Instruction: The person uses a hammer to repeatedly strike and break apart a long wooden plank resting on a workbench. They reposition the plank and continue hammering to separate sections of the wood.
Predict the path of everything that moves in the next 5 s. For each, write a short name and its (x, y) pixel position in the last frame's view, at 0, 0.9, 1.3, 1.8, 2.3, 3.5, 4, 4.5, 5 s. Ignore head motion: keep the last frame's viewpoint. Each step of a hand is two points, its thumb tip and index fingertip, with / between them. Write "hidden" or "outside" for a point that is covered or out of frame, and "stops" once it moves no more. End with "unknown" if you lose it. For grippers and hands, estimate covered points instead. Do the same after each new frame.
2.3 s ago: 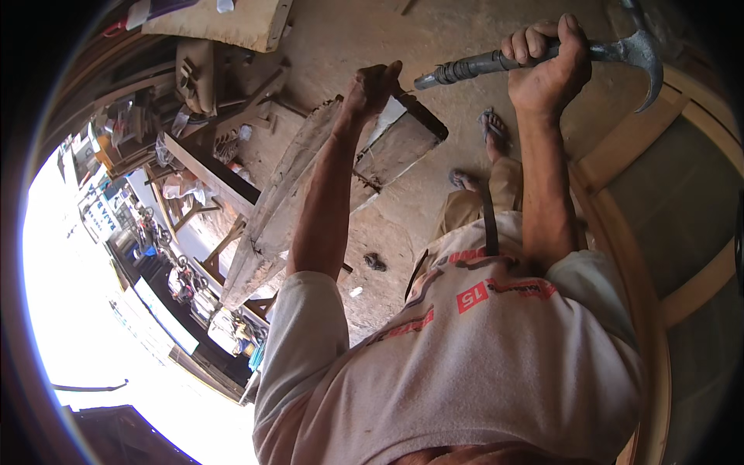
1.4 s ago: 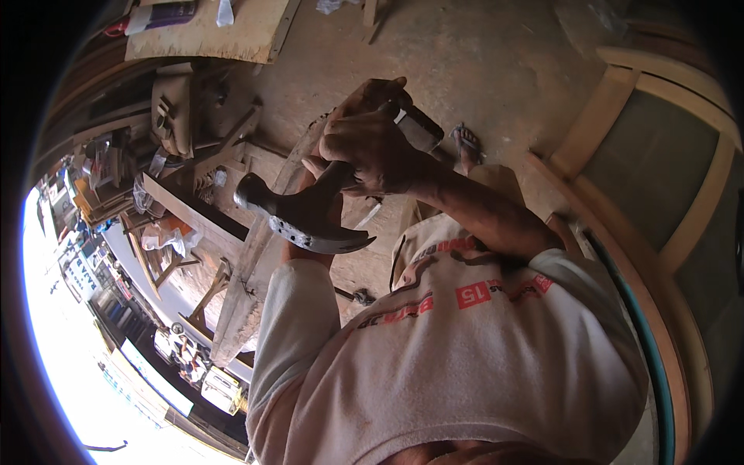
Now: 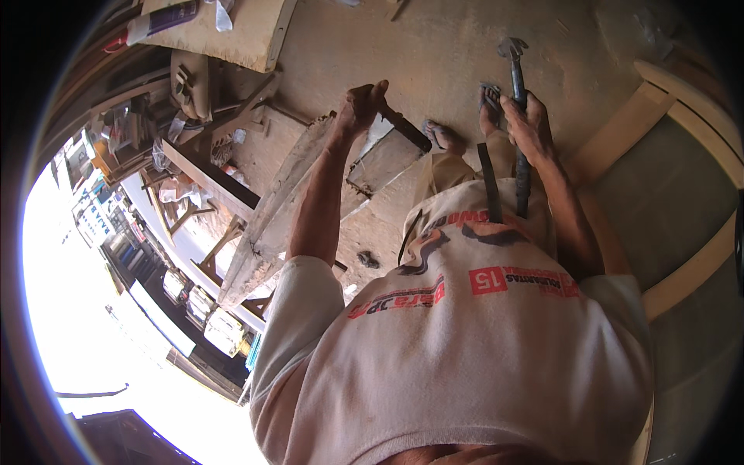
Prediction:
claw hammer: (520, 110) (434, 142) (445, 122) (470, 126) (443, 129) (540, 133) (488, 90) (484, 65) (404, 89)
long weathered wooden plank with a yellow side: (296, 198) (296, 226) (291, 230) (289, 230) (288, 232) (290, 228) (291, 224) (296, 227) (285, 230)
left hand: (385, 87)/(381, 106) (388, 81)/(392, 97) (392, 78)/(397, 93) (388, 73)/(395, 94) (389, 75)/(398, 95) (404, 118)/(393, 112) (409, 140)/(397, 127) (368, 206)/(385, 188) (359, 191)/(366, 172)
right hand: (501, 98)/(510, 112) (431, 153)/(445, 150) (447, 143)/(452, 140) (448, 154)/(452, 151) (448, 146)/(454, 145) (534, 132)/(550, 139) (485, 104)/(510, 102) (474, 75)/(489, 66) (378, 109)/(403, 93)

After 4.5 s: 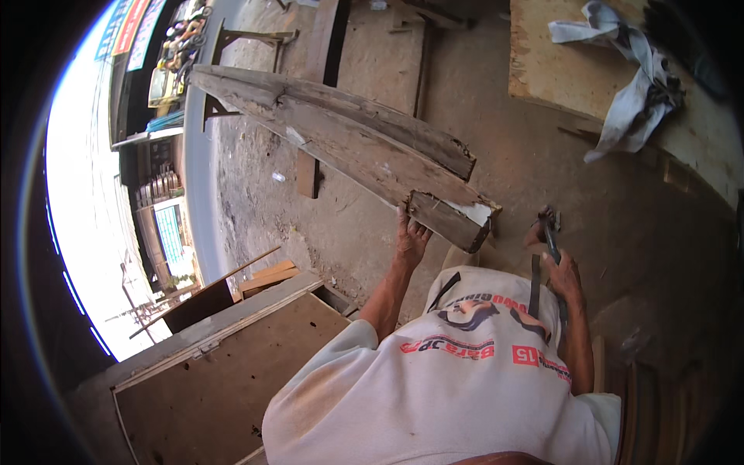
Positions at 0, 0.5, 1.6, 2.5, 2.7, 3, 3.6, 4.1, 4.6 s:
claw hammer: (555, 256) (517, 209) (541, 212) (603, 237) (591, 229) (596, 225) (596, 244) (580, 240) (558, 251)
long weathered wooden plank with a yellow side: (337, 145) (326, 129) (358, 134) (469, 101) (482, 98) (478, 95) (421, 116) (395, 156) (354, 142)
left hand: (398, 209)/(415, 205) (401, 184)/(419, 180) (383, 138)/(382, 147) (415, 59)/(415, 67) (428, 53)/(423, 61) (422, 54)/(376, 68) (405, 108)/(399, 111) (391, 167)/(386, 162) (448, 200)/(448, 200)
right hand: (544, 254)/(555, 257) (493, 195)/(512, 204) (500, 155)/(496, 193) (592, 218)/(597, 235) (587, 225)/(593, 240) (595, 229)/(604, 246) (592, 238)/(597, 255) (563, 244)/(575, 237) (547, 266)/(549, 273)

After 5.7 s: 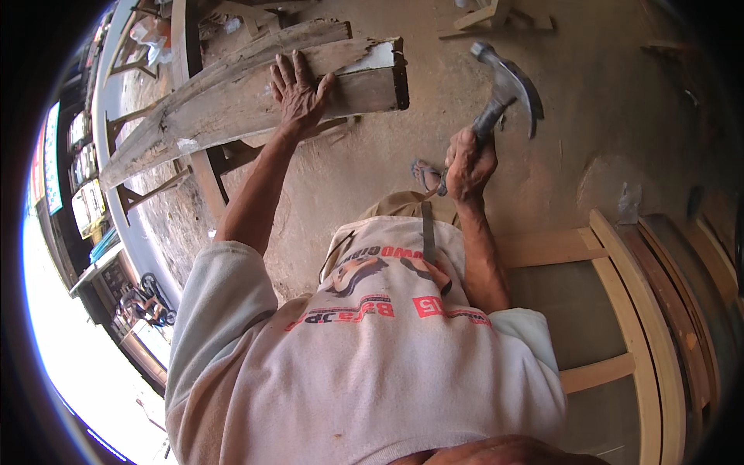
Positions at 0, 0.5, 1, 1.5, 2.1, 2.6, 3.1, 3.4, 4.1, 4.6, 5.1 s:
claw hammer: (493, 113) (478, 123) (464, 119) (429, 92) (458, 92) (489, 96) (525, 160) (507, 154) (468, 97) (474, 107) (500, 113)
long weathered wooden plank with a yellow side: (232, 107) (225, 109) hidden hidden (217, 115) (217, 111) (230, 112) (232, 105) (229, 102) (230, 107) (229, 109)
right hand: (464, 135)/(457, 145) (453, 138)/(441, 147) (433, 121)/(429, 128) (418, 103)/(429, 113) (440, 127)/(445, 136) (476, 99)/(466, 119) (514, 157)/(517, 175) (497, 159)/(506, 172) (458, 108)/(470, 121) (464, 120)/(475, 132) (444, 115)/(449, 120)

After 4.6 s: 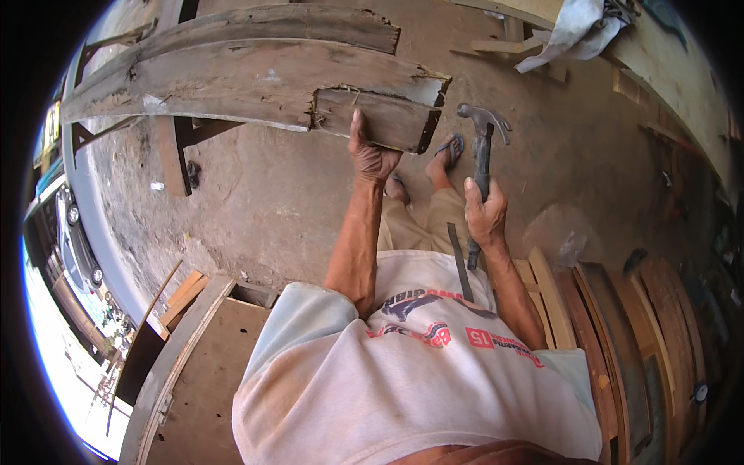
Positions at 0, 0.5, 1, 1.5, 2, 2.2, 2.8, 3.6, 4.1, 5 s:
claw hammer: (482, 169) (510, 196) (486, 192) (464, 170) (524, 193) (520, 168) (573, 189) (539, 136) (457, 161) (498, 218)
left hand: (353, 111)/(377, 95) (352, 107)/(375, 94) (353, 106)/(378, 91) (352, 106)/(377, 91) (357, 104)/(379, 89) (352, 107)/(374, 89) (348, 106)/(367, 87) (308, 137)/(342, 103) (379, 113)/(395, 93) (426, 89)/(419, 91)
right hand: (470, 180)/(473, 191) (460, 182)/(459, 180) (457, 187)/(452, 187) (453, 171)/(462, 170) (497, 200)/(490, 187) (502, 183)/(487, 184) (562, 192)/(526, 188) (523, 165)/(502, 166) (459, 179)/(460, 185) (494, 212)/(496, 227)

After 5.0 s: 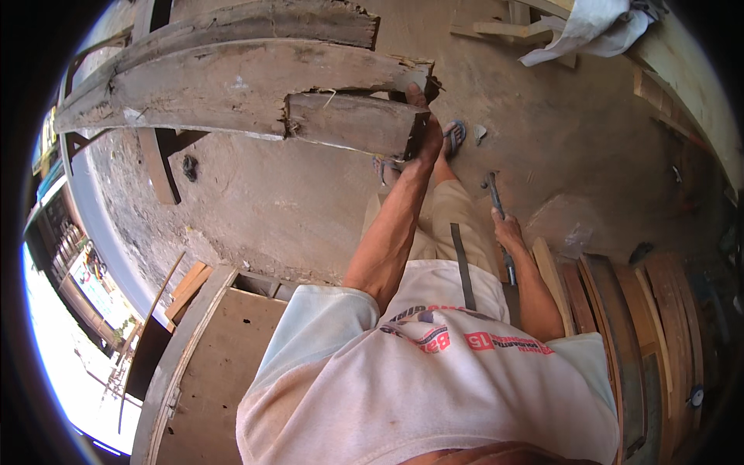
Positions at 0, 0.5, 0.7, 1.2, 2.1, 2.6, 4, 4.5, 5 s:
claw hammer: (500, 215) (507, 216) (510, 207) (518, 213) (575, 165) (574, 154) hidden hidden hidden
long weathered wooden plank with a yellow side: (198, 90) (171, 79) stops
white-painted broken wood piece: (416, 77) (419, 78) (419, 79) (427, 75) (378, 80) (365, 86) (382, 255) (370, 275) (341, 256)
left hand: (416, 85)/(410, 85) (412, 83)/(447, 76) (415, 79)/(439, 73) (415, 83)/(447, 75) (402, 73)/(400, 70) (385, 73)/(387, 77) (382, 281)/(405, 265) (383, 257)/(386, 262) (337, 253)/(337, 253)
right hand: (495, 209)/(498, 224) (496, 199)/(501, 216) (500, 198)/(506, 214) (509, 204)/(516, 213) (571, 166)/(581, 170) (570, 154)/(578, 161) (529, 175)/(539, 169) (488, 141)/(501, 140) (474, 142)/(488, 141)

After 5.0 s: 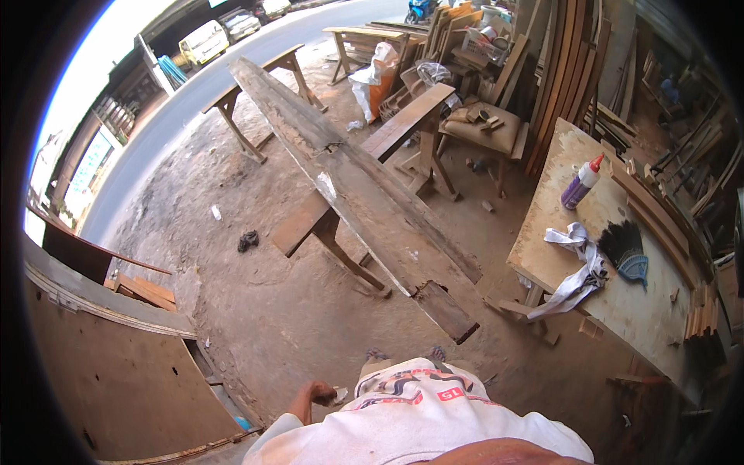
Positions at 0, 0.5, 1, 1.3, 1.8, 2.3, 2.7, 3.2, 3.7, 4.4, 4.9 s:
claw hammer: hidden hidden (435, 357) (416, 341) (394, 347) (414, 279) (446, 254) (430, 256) (414, 269) (440, 251) (441, 251)
long weathered wooden plank with a yellow side: (355, 195) (355, 195) (355, 195) (355, 195) (355, 195) (348, 204) (345, 208) stops
left hand: (337, 390)/(334, 392) (249, 236)/(270, 230) (297, 281)/(302, 288) (297, 317)/(299, 324) (346, 252)/(355, 261) (358, 237)/(364, 243) (359, 243)/(359, 249) (357, 244)/(359, 248) (356, 244)/(361, 253) stops
right hand: (472, 367)/(479, 372) (451, 359)/(459, 362) (431, 369)/(438, 375) (416, 353)/(423, 356) (388, 355)/(402, 360) (420, 296)/(432, 287) (449, 268)/(459, 259) (440, 263)/(450, 257) (433, 266)/(443, 262) (450, 258)/(460, 251) (446, 260)/(458, 256)

